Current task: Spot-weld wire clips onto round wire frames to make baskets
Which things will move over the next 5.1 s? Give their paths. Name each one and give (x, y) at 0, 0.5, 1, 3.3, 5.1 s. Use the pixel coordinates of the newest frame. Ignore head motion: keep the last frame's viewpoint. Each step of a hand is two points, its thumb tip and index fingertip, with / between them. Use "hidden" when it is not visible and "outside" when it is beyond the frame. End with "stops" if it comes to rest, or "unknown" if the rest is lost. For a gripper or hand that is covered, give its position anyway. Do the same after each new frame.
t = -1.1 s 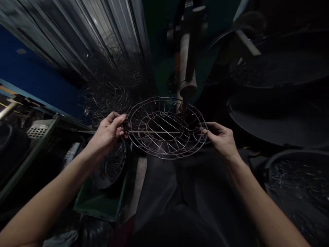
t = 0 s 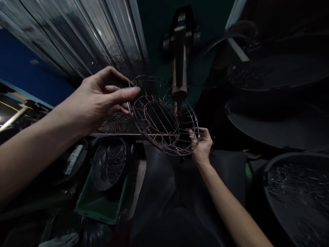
round wire basket: (162, 118) (164, 108) (158, 117) (163, 118) (176, 169)
small bent wire clip: hidden hidden hidden (221, 112) (177, 146)
right hand: (189, 130)/(193, 131) (187, 120)/(192, 122) (186, 111)/(190, 111) (226, 114)/(224, 109) (174, 146)/(184, 148)

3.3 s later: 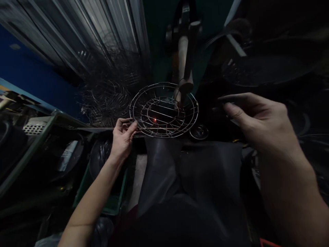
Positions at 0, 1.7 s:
round wire basket: (163, 110) (180, 156)
small bent wire clip: (218, 104) (177, 137)
left hand: (138, 123)/(130, 123) (162, 154)/(173, 146)
right hand: (222, 106)/(221, 101) (175, 136)/(183, 139)

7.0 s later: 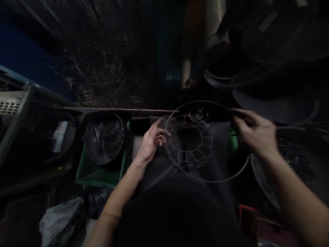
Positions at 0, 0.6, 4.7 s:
round spoked wire frame: (189, 141) (199, 147) (193, 141)
large plain wire ring: hidden (200, 146) (192, 140)
left hand: (153, 123)/(164, 118) (165, 142)/(166, 136) (197, 172)/(201, 168)

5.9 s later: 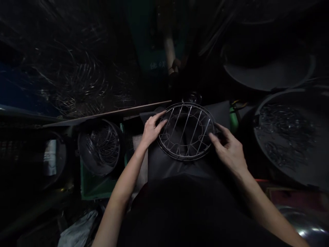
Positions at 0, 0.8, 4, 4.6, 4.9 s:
round spoked wire frame: (186, 133) (181, 120) (189, 117) (188, 109) (184, 106)
round wire grate with parallel bars: (186, 130) (181, 116) (189, 114) (188, 107) (184, 103)
small bent wire clip: hidden hidden (194, 112) (187, 104) (187, 103)
left hand: (167, 119)/(167, 110) (162, 131)/(156, 118) (174, 121)/(180, 104) (172, 117)/(180, 100) (171, 115)/(177, 98)

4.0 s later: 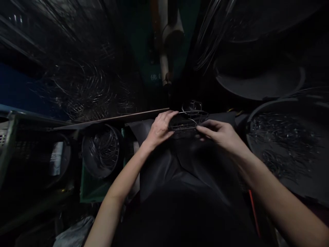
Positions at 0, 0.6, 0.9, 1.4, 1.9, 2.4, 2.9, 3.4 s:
round spoked wire frame: (186, 124) (185, 117) (181, 114) (181, 111) (181, 104) (181, 100) (181, 100) (181, 103)
round wire grate with parallel bars: (186, 121) (184, 115) (181, 111) (180, 108) (181, 100) (181, 96) (181, 96) (181, 99)
small bent wire clip: (191, 120) (183, 113) (182, 111) (180, 111) (179, 104) (179, 101) (179, 101) (179, 104)
left hand: (172, 128)/(177, 112) (170, 124)/(177, 109) (169, 122)/(174, 106) (168, 121)/(172, 106) (170, 113)/(173, 99) (169, 110)/(173, 96) (168, 109)/(173, 96) (169, 111)/(173, 98)
right hand: (197, 128)/(197, 127) (183, 116)/(187, 118) (181, 115)/(186, 118) (181, 115)/(181, 114) (182, 110)/(181, 109) (182, 107)/(181, 106) stops

